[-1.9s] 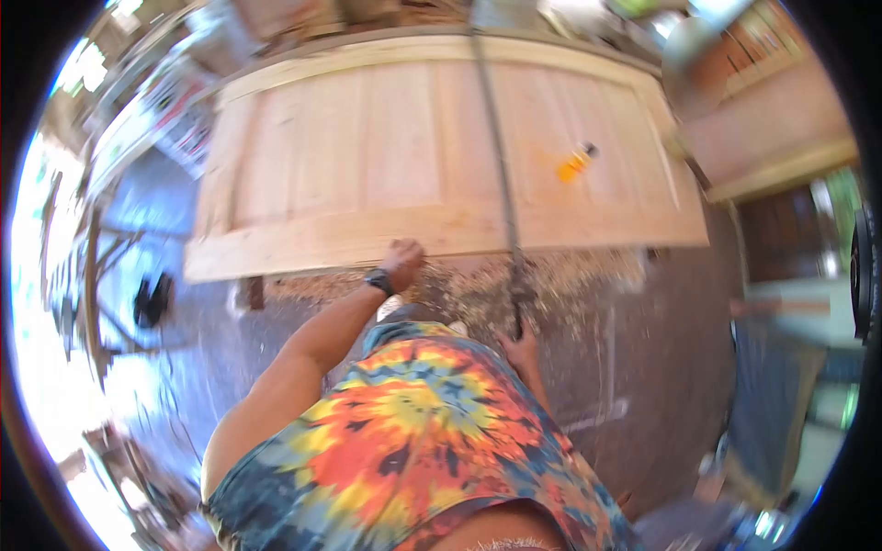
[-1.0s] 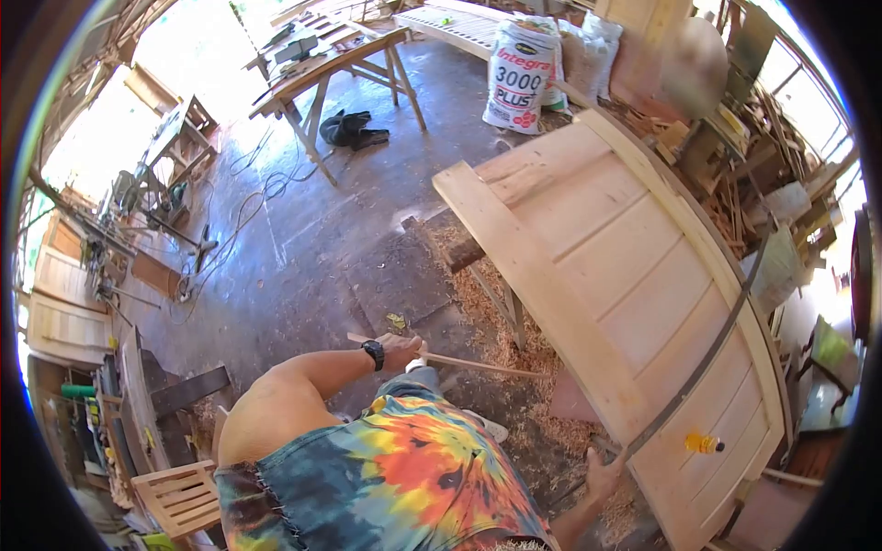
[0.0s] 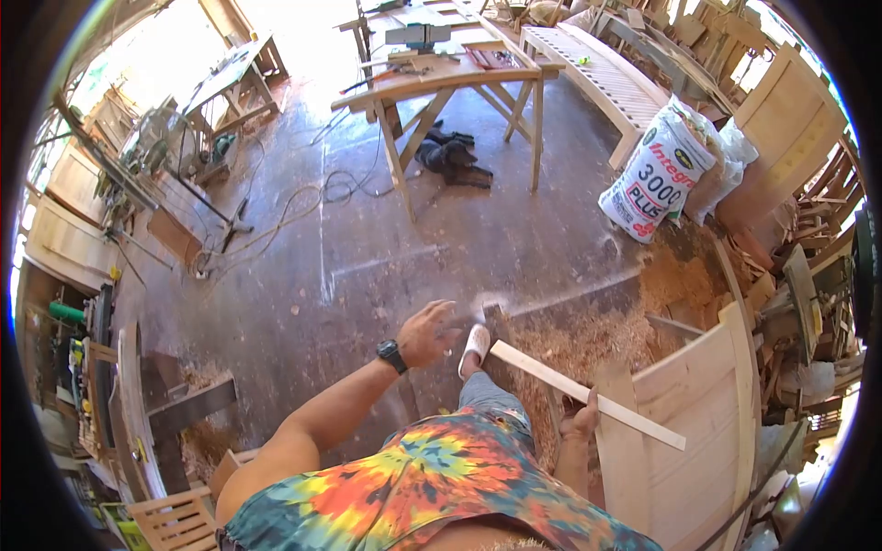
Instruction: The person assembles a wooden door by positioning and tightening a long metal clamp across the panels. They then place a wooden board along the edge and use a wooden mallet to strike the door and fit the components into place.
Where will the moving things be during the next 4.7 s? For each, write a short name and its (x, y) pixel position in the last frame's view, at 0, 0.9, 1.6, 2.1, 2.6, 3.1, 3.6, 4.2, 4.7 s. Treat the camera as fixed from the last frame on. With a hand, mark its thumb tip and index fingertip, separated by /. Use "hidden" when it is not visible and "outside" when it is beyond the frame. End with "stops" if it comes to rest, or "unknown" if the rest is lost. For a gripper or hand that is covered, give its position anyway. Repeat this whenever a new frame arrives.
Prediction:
short thin wooden strip: (586, 395) (587, 298) (543, 281) (547, 277) (509, 339) (524, 339) (506, 397) (563, 498) (591, 453)
long wooden strip: (402, 70) (402, 70) (420, 67) (415, 64) (423, 48) (554, 108) (678, 297) (691, 515) (726, 496)
left hand: (456, 339)/(456, 307) (386, 63)/(383, 62) (384, 65)/(383, 61) (385, 60)/(382, 66) (384, 62)/(388, 63) (506, 111)/(504, 119) (619, 289)/(617, 282) (623, 533)/(634, 519) (660, 521)/(668, 514)
right hand: (597, 388)/(588, 381) (533, 218)/(540, 232) (457, 184)/(455, 197) (470, 184)/(465, 191) (464, 235)/(460, 254) (496, 270)/(487, 285) (459, 382)/(467, 398) (585, 543)/(598, 549) outside

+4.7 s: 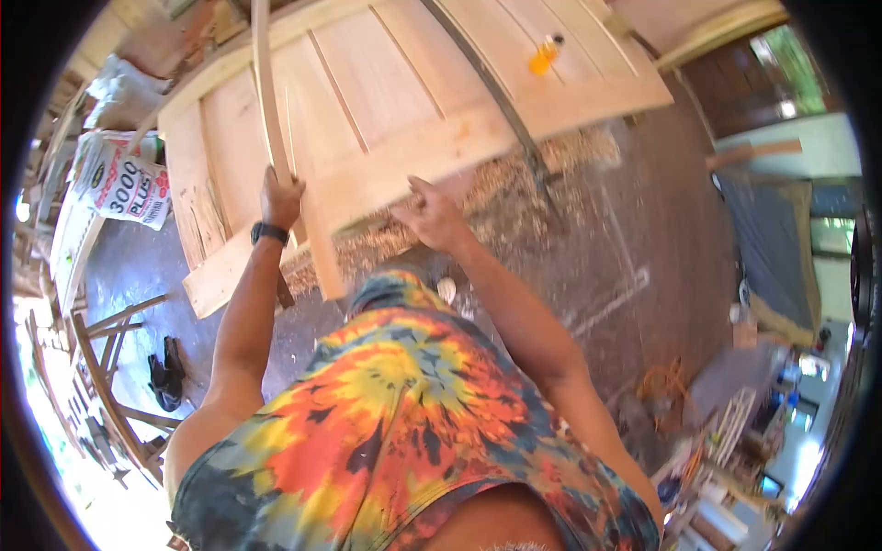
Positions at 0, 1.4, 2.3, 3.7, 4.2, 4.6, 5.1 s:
long metal bar clamp: (485, 76) (426, 14) (425, 11) (425, 10) (427, 14) (425, 14) (434, 27)
long wooden strip: (265, 83) outside stops
left hand: (300, 179)/(287, 173) (273, 18)/(268, 17) outside outside outside outside (418, 68)/(418, 54)
right hand: (397, 211)/(413, 177) (464, 49)/(463, 39) (462, 45)/(463, 39) (466, 54)/(467, 45) (465, 55)/(467, 47) stops

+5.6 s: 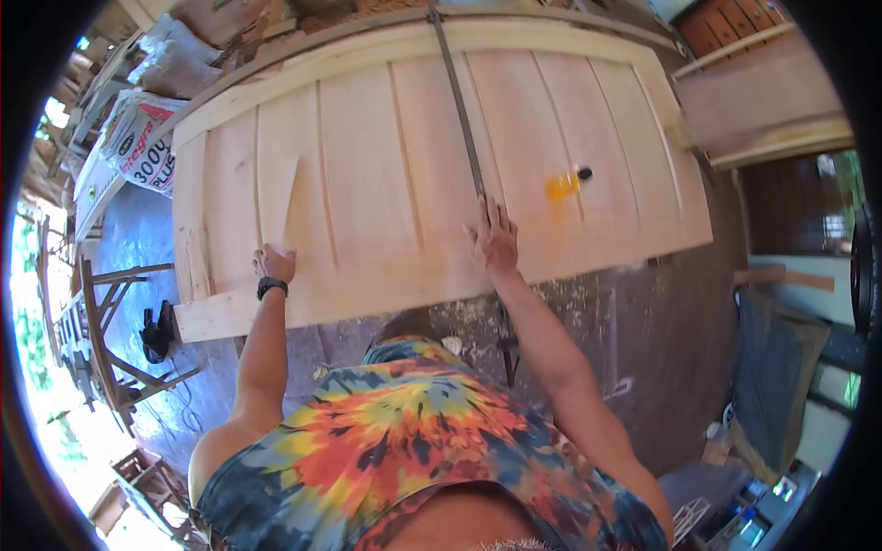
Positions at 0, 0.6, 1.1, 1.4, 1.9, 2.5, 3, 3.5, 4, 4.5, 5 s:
long metal bar clamp: (466, 138) (483, 191) (488, 225) (485, 200) (485, 200) (485, 200) (485, 200) (486, 201) (482, 197) (482, 200) (482, 192)
short thin wooden strip: (285, 231) (359, 334) (351, 352) (403, 349) (436, 323) (460, 309) (466, 311) (466, 305) (435, 315) hidden hidden
left hand: (288, 254)/(263, 242) (351, 336)/(346, 326) (373, 340)/(376, 333) (376, 355)/(376, 350) (418, 330)/(430, 318) (443, 314)/(473, 296) (458, 301)/(489, 284) (484, 297)/(514, 282) (475, 296)/(513, 280) stops
right hand: (469, 227)/(484, 198) (486, 275)/(499, 248) (517, 336)/(533, 320) (418, 365)/(425, 354) (432, 313)/(447, 298) (465, 294)/(477, 287) (481, 292)/(478, 285) (482, 291)/(478, 287) (486, 371)/(501, 376) (478, 373)/(471, 369) (536, 374)/(518, 362)

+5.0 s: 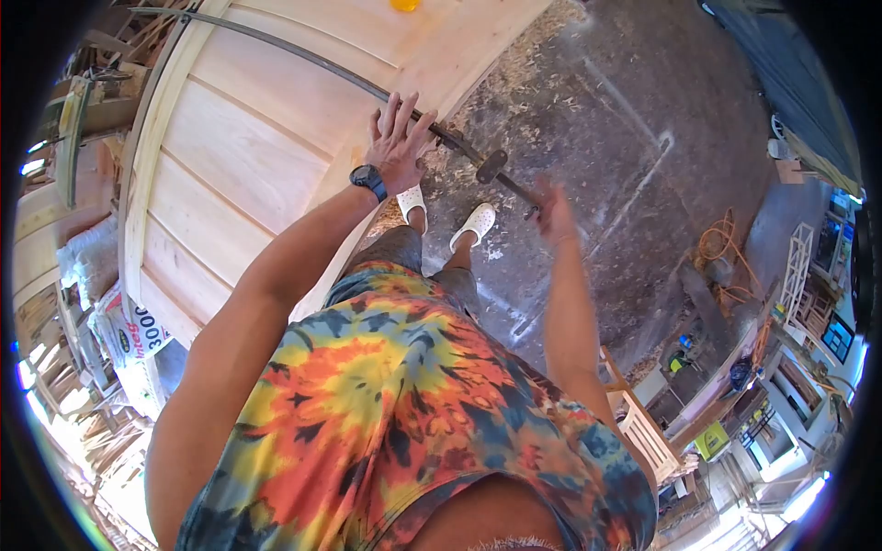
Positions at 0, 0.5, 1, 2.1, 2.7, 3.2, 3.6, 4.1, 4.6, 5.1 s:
long metal bar clamp: (338, 69) (341, 72) (339, 73) (328, 67) (286, 49) (282, 49) (295, 57) (309, 53) (304, 60) (292, 54)
right hand: (560, 183)/(535, 185) (578, 177)/(536, 174) (550, 209)/(509, 210) (490, 220)/(497, 224) (518, 220)/(536, 215) (548, 120)/(564, 119) (492, 170)/(492, 173) (468, 215)/(478, 237) (483, 221)/(488, 232) (510, 235)/(512, 239)

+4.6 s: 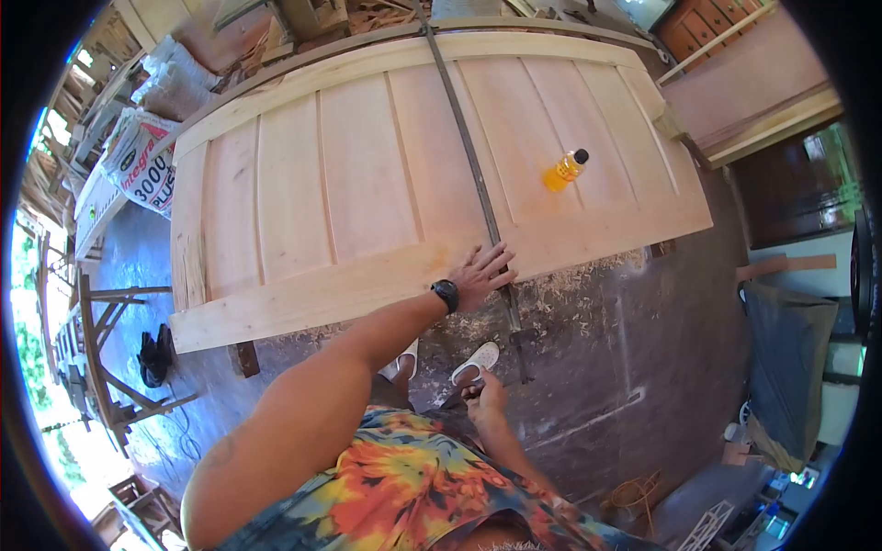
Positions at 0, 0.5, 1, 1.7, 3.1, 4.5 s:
long metal bar clamp: (473, 163) (478, 142) (516, 179) (488, 197) (522, 182) (458, 235)
wooden mallet: (673, 129) (673, 129) (673, 129) (673, 129) (673, 129) (623, 353)
left hand: (483, 290)/(513, 271) (481, 291)/(510, 273) (488, 293)/(510, 275) (524, 358)/(537, 359) (525, 373)/(518, 373) (406, 337)/(395, 313)
right hand: (485, 368)/(483, 377) (504, 388)/(504, 392) (568, 369)/(553, 383) (568, 333)/(575, 339) (578, 340)/(571, 337) (600, 403)/(604, 394)

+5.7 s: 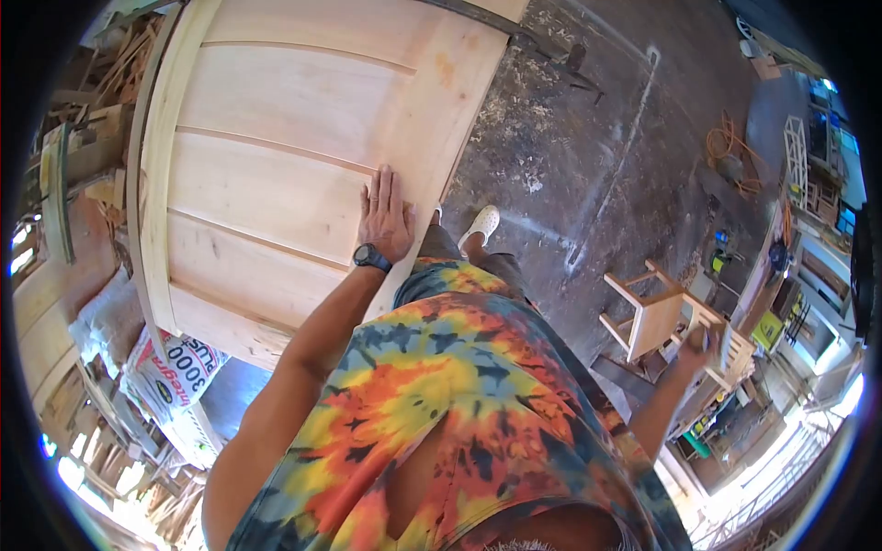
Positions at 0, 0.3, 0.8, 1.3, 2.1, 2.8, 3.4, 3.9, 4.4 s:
wooden mallet: (706, 337) (507, 198) (706, 373) (586, 264) (610, 349) (618, 370) (568, 429) (523, 440) (408, 394)
left hand: (410, 208)/(395, 174) (405, 207)/(393, 175) (405, 208)/(393, 173) (405, 210)/(393, 175) (370, 277)/(335, 271) (351, 333)/(305, 333) (340, 370)/(291, 348) stops
right hand: (708, 331)/(715, 328) (521, 226)/(510, 231) (706, 364)/(703, 359) (579, 283)/(573, 282) (615, 349)/(609, 344) (630, 374)/(626, 369) (572, 378)/(577, 368) (543, 438)/(542, 424) (430, 410)/(423, 396)

